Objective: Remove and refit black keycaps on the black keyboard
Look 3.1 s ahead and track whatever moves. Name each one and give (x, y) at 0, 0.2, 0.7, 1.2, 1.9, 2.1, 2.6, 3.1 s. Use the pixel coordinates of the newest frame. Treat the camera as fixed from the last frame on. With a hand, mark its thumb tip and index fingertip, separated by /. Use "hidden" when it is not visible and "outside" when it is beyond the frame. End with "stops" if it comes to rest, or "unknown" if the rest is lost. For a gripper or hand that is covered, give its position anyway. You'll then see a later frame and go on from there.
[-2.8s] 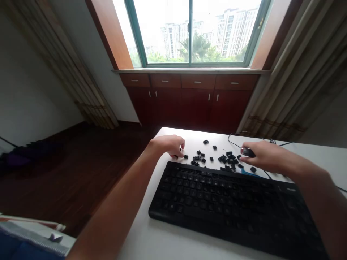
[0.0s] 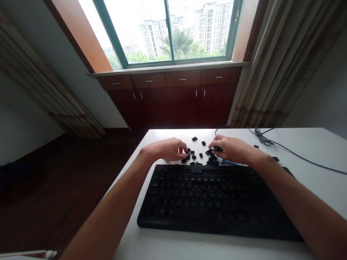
black folding multi-tool: (217, 149) (216, 149) (215, 150) (215, 151) (218, 148) (217, 145) (278, 156) (279, 189)
long black keycap: (187, 157) (187, 157) (187, 151) (189, 143) (190, 137) (188, 127) (206, 137) hidden
long black keycap: (209, 152) (209, 152) (209, 152) (208, 153) (209, 149) (209, 148) (263, 155) (266, 183)
left hand: (187, 157)/(187, 156) (186, 156)/(186, 155) (190, 151)/(187, 151) (189, 141)/(195, 140) (187, 135)/(193, 132) (183, 127)/(191, 122) (208, 136)/(210, 132) (227, 196)/(240, 194)
right hand: (214, 153)/(210, 149) (212, 152)/(210, 149) (211, 151)/(212, 150) (213, 154)/(213, 152) (215, 150)/(210, 148) (213, 148)/(210, 147) (259, 159)/(256, 151) (259, 186)/(249, 171)

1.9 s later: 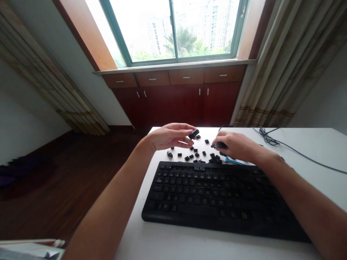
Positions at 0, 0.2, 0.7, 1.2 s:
black folding multi-tool: (221, 146) (221, 143) (284, 156) (285, 188)
long black keycap: (194, 134) (192, 124) (211, 135) hidden
long black keycap: (213, 147) (213, 146) (271, 154) (279, 182)
left hand: (191, 133)/(197, 130) (188, 125)/(195, 120) (212, 134)/(214, 130) (231, 193)/(243, 192)
right hand: (218, 148)/(213, 146) (217, 146)/(214, 145) (264, 158)/(260, 150) (264, 185)/(254, 170)

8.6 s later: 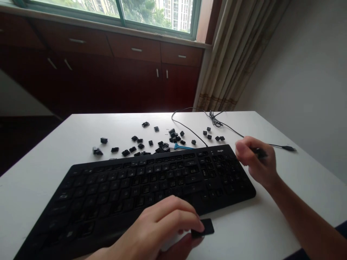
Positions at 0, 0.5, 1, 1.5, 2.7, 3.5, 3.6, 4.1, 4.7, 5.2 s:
black folding multi-tool: (259, 152) (229, 220) (229, 166) (231, 162) (230, 172) (228, 178) (228, 179) (254, 153) (220, 153) (249, 147)
long black keycap: (203, 228) (199, 216) (209, 155) (208, 154) (208, 161) hidden hidden hidden hidden hidden
left hand: (192, 233)/(202, 231) (188, 228)/(190, 220) (197, 252)/(209, 240) (197, 251)/(203, 243) (197, 247)/(193, 243) stops
right hand: (234, 146)/(243, 160) (201, 234)/(196, 209) (213, 163)/(215, 156) (215, 159)/(210, 149) (216, 172)/(207, 162) (214, 179)/(207, 175) (214, 180)/(207, 176) (231, 144)/(248, 174) (200, 146)/(219, 173) (215, 134)/(231, 163)

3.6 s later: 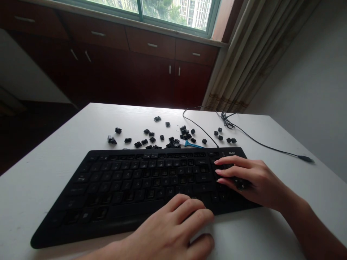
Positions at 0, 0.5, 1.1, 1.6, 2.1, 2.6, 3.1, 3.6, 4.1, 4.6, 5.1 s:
black folding multi-tool: (242, 183) (283, 158) (241, 154) (278, 150) (241, 147) (218, 171) (220, 172) (220, 170) (219, 170) (206, 129) (194, 123)
left hand: (207, 247)/(203, 241) (206, 251)/(202, 243) (206, 248)/(200, 242) (206, 248)/(201, 241) (206, 252)/(205, 243) (210, 247)/(206, 241) (213, 251)/(211, 222) (212, 249)/(210, 230) (133, 128)/(126, 120) (127, 142)/(122, 141) (116, 134)/(115, 134)
right hand: (225, 182)/(219, 177) (256, 146)/(272, 180) (220, 145)/(237, 175) (238, 133)/(252, 166) (216, 149)/(231, 159) (202, 170)/(219, 178) (204, 172)/(219, 179) (204, 174)/(218, 177) (201, 170)/(217, 176) (192, 130)/(200, 133) (185, 127)/(186, 126)

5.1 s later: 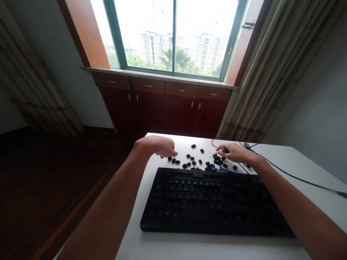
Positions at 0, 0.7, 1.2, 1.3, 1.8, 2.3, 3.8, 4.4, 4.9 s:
black folding multi-tool: (225, 150) (228, 154) (229, 155) (230, 154) (224, 154) (226, 153) (224, 155) (240, 145) (245, 146)
left hand: (178, 155)/(172, 155) (193, 167)/(192, 163) (192, 165)/(194, 164) (191, 164)/(194, 165) (198, 164)/(201, 159) (199, 163)/(202, 159) (191, 157)/(194, 158) (225, 155)/(221, 149) (226, 156)/(225, 151)
right hand: (218, 152)/(217, 152) (223, 159)/(222, 158) (224, 161)/(224, 160) (224, 160)/(224, 160) (218, 156)/(214, 152) (219, 156)/(217, 155) (217, 159)/(218, 159) (229, 153)/(224, 153) (235, 156)/(225, 154)

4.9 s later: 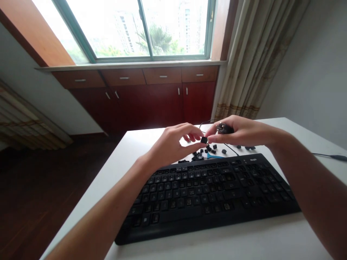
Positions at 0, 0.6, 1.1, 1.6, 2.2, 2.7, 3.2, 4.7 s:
black folding multi-tool: (225, 129) (227, 129) (227, 132) (229, 132) (230, 135) (230, 134) (229, 133) (232, 132)
small square black keycap: (204, 140) (204, 142) (209, 144) (209, 145) (211, 148) (209, 149) (208, 143) (226, 139)
left hand: (205, 145)/(203, 139) (204, 147)/(204, 140) (209, 149)/(209, 141) (209, 149)/(211, 142) (212, 156)/(211, 146) (212, 158)/(212, 146) (212, 151)/(212, 140) (207, 149)/(206, 146)
right hand: (212, 144)/(206, 142) (214, 144)/(207, 142) (216, 148)/(212, 147) (218, 150)/(211, 146) (221, 153)/(211, 150) (221, 155)/(210, 150) (220, 152)/(213, 150) (226, 139)/(230, 138)

